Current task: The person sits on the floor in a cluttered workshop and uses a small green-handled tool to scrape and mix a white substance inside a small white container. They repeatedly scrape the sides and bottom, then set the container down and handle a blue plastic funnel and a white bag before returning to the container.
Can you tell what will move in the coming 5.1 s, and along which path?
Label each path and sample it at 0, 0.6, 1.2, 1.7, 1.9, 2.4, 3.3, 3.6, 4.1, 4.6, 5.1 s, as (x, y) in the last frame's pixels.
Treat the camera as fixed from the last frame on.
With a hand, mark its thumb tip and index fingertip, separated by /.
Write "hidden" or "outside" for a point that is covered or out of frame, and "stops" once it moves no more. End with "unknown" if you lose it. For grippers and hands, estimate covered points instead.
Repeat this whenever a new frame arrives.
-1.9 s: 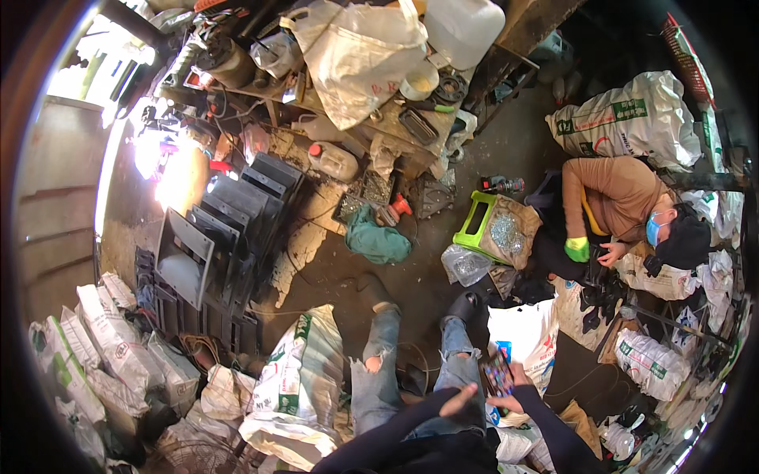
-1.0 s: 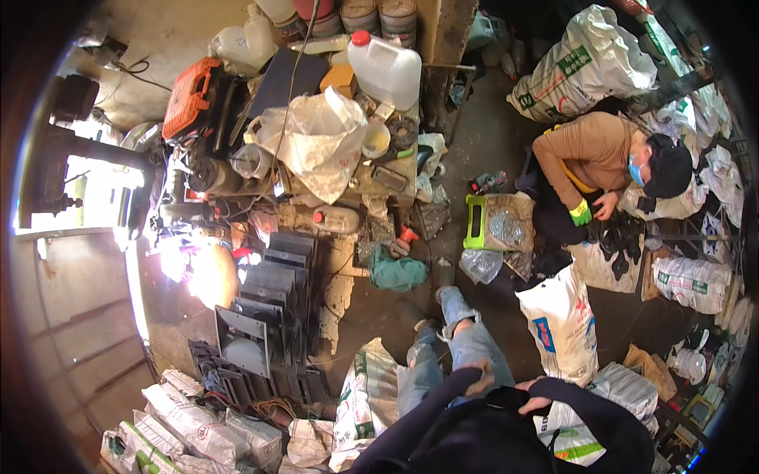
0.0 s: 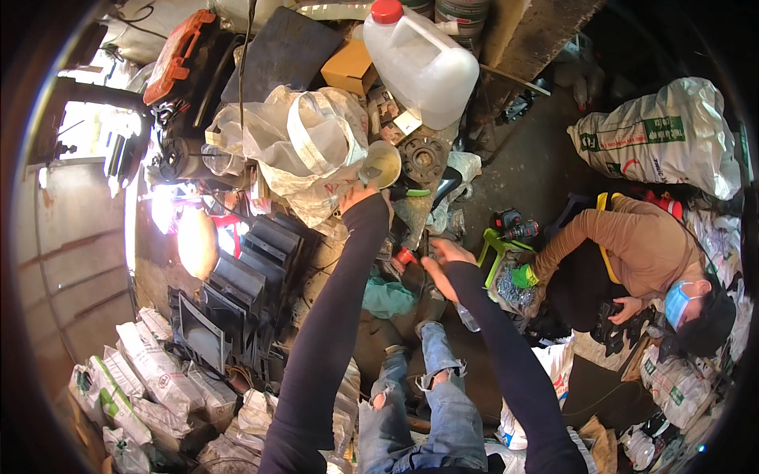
small white plastic container: (379, 165) (409, 328) (359, 356) (302, 383) (284, 387) (261, 388) (269, 376) (275, 377) (285, 374) (301, 392) (326, 404)
left hand: (384, 190)/(373, 172) (409, 366)/(403, 354) (358, 375)/(351, 358) (308, 389)/(317, 384) (299, 397)/(287, 390) (277, 395)/(277, 391) (278, 383)/(282, 370) (276, 379)/(288, 363) (278, 380)/(292, 363) (296, 389)/(304, 382) (327, 402)/(330, 396)
right hand: (425, 261)/(434, 242) (438, 310)/(407, 303) (360, 349)/(363, 337) (308, 374)/(308, 363) (290, 372)/(294, 368) (268, 374)/(269, 368) (276, 367)/(283, 350) (277, 372)/(280, 354) (278, 374)/(281, 347) (319, 180)/(359, 146) (267, 183)/(266, 161)

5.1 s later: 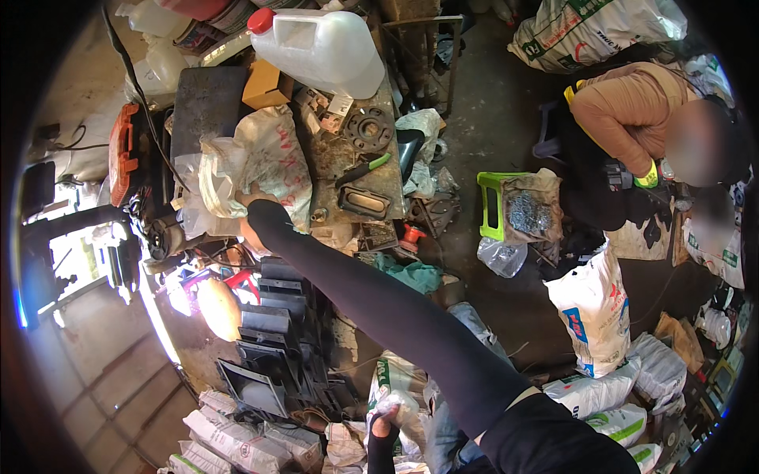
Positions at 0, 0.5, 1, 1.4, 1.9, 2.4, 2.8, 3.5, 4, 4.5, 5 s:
small white plastic container: (391, 408) (377, 397) (372, 401) (349, 399) (371, 398) (381, 383) (335, 362) (326, 331) (342, 305) (376, 284) (391, 273)
small brown cardboard box: (267, 84) (267, 84) (267, 84) (267, 84) (260, 82) (308, 114) (355, 301) (301, 356) (319, 335) (361, 297) (387, 271)
left hand: (393, 405)/(394, 398) (394, 391)/(392, 385) (375, 382)/(372, 378) (359, 382)/(355, 378) (372, 394)/(366, 389) (388, 378)/(365, 373) (332, 363)/(316, 352) (280, 375)/(302, 345) (277, 354)/(305, 319) (299, 321)/(331, 292) (308, 306)/(341, 279)
right hand: (241, 220)/(233, 202) (276, 171)/(286, 165) (327, 128)/(325, 113) (323, 107)/(327, 95) (255, 107)/(264, 104) (329, 169)/(328, 153) (383, 353)/(389, 346) (341, 384)/(347, 379) (336, 352)/(330, 318) (351, 326)/(372, 326) (387, 328)/(384, 282)

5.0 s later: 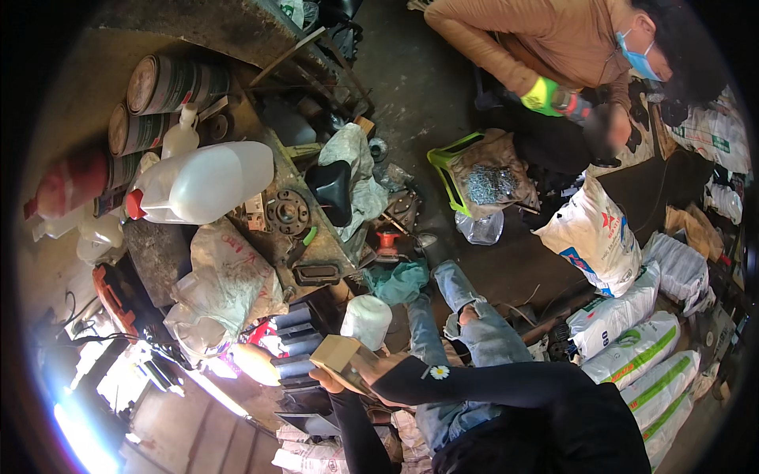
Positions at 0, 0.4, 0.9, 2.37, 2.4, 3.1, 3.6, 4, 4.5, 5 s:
small white plastic container: (365, 321) (370, 304) hidden (399, 377) (400, 375) (346, 387) (381, 393) (406, 378) (406, 370) (387, 355)
green and black hand tool: (301, 245) (301, 245) (301, 245) (301, 245) (301, 245) (301, 245) (301, 245) (301, 240) (386, 357) (410, 327)
small brown cardboard box: (344, 361) (345, 347) (343, 370) (116, 108) (116, 108) hidden hidden hidden hidden hidden
left hand: (312, 376)/(327, 344) (309, 365)/(336, 329) (332, 351)/(361, 322) (390, 382)/(377, 369) (389, 381)/(377, 367) (344, 392)/(330, 370) (380, 394)/(366, 390) (406, 378)/(393, 375) (392, 380)/(396, 368) (374, 364)/(378, 351)
right hand: (370, 383)/(353, 352) (374, 376)/(368, 337) (397, 384)/(353, 329) (125, 97)/(109, 44) (112, 108)/(95, 50) (342, 394)/(334, 371) (306, 231)/(299, 227) (319, 221)/(300, 218) (393, 341)/(392, 331) (413, 323)/(411, 318)

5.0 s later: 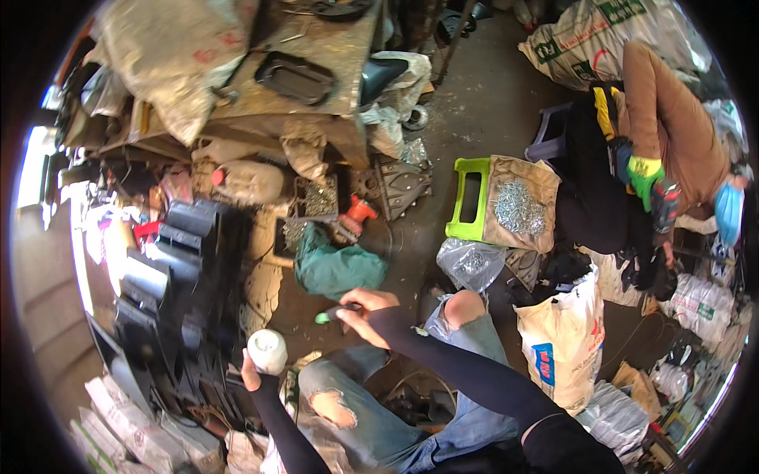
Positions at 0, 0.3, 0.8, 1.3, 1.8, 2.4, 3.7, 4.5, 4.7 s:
small white plastic container: (267, 352) (253, 306) (261, 297) (268, 309) (282, 302) (281, 295) (275, 293) stops
green and black hand tool: (338, 313) (309, 274) (297, 276) (228, 323) (264, 317) (267, 309) (252, 296) (252, 298) (269, 317)
left hand: (242, 352)/(257, 339) (247, 306)/(249, 297) (242, 309)/(251, 292) (255, 315)/(258, 297) (261, 305)/(272, 291) (261, 299)/(273, 283) (255, 304)/(266, 285) stops
right hand: (342, 313)/(344, 305) (323, 272)/(323, 274) (333, 280)/(336, 284) (281, 296)/(284, 304) (288, 296)/(299, 303) (292, 286)/(300, 286) (295, 274)/(300, 280) (305, 267)/(309, 275) (297, 285)/(304, 290)

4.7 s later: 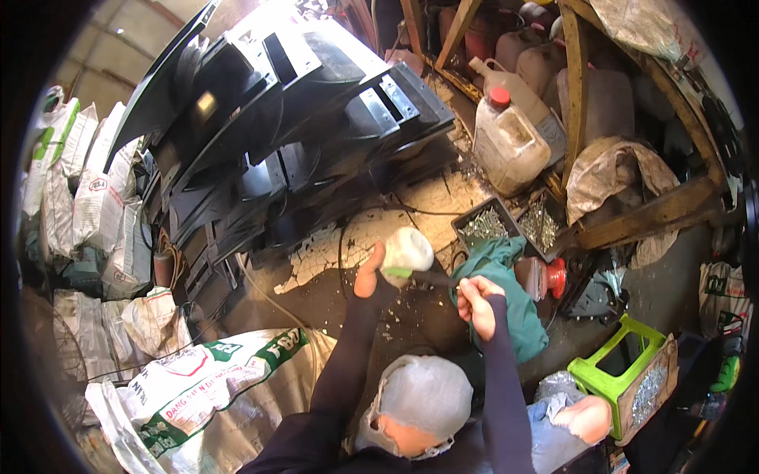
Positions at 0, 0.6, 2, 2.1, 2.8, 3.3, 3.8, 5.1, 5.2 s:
small white plastic container: (407, 255) (404, 261) (415, 258) (412, 255) (412, 256) (415, 251) (416, 256) (426, 258) (426, 261)
green and black hand tool: (425, 277) (449, 259) (449, 254) (438, 259) (440, 252) (555, 241) (468, 240) (537, 260) (460, 251)
left hand: (375, 242)/(404, 235) (373, 242)/(404, 239) (386, 232)/(416, 234) (384, 232)/(414, 234) (382, 233)/(406, 236) (384, 226)/(408, 230) (385, 236)/(410, 239) (397, 236)/(422, 240) (398, 233)/(422, 237)
right hand: (464, 279)/(462, 292) (482, 270)/(478, 283) (492, 278)/(485, 286) (470, 286)/(466, 294) (467, 278)/(466, 291) (508, 260)/(496, 276) (497, 266)/(491, 285) (497, 267)/(490, 283) (500, 261)/(491, 278)

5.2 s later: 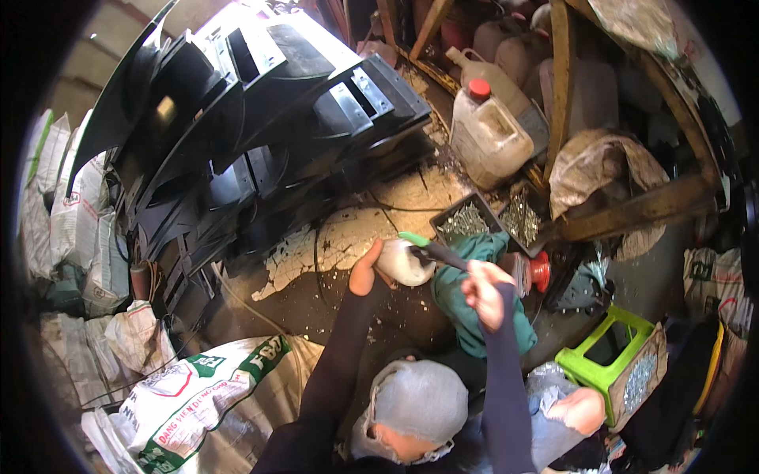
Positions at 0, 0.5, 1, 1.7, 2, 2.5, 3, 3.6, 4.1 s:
small white plastic container: (406, 262) (407, 264) (414, 262) (414, 265) (373, 270) (389, 269) (391, 260) (387, 249) (401, 257)
green and black hand tool: (441, 252) (441, 254) (467, 227) (400, 252) (499, 232) (422, 290) (414, 286) (549, 269) (444, 233)
left hand: (374, 235)/(400, 237) (374, 237)/(403, 237) (380, 241)/(408, 239) (379, 255)/(393, 232) (331, 244)/(391, 230) (337, 241)/(390, 227) (339, 247)/(397, 230) (409, 265)/(365, 230) (417, 269)/(378, 229)
right hand: (484, 262)/(475, 280) (489, 268)/(479, 291) (494, 267)/(483, 279) (435, 284)/(435, 290) (531, 285)/(512, 286) (463, 312)/(472, 311) (432, 301)/(442, 305) (490, 271)/(480, 281) (475, 262)/(465, 277)

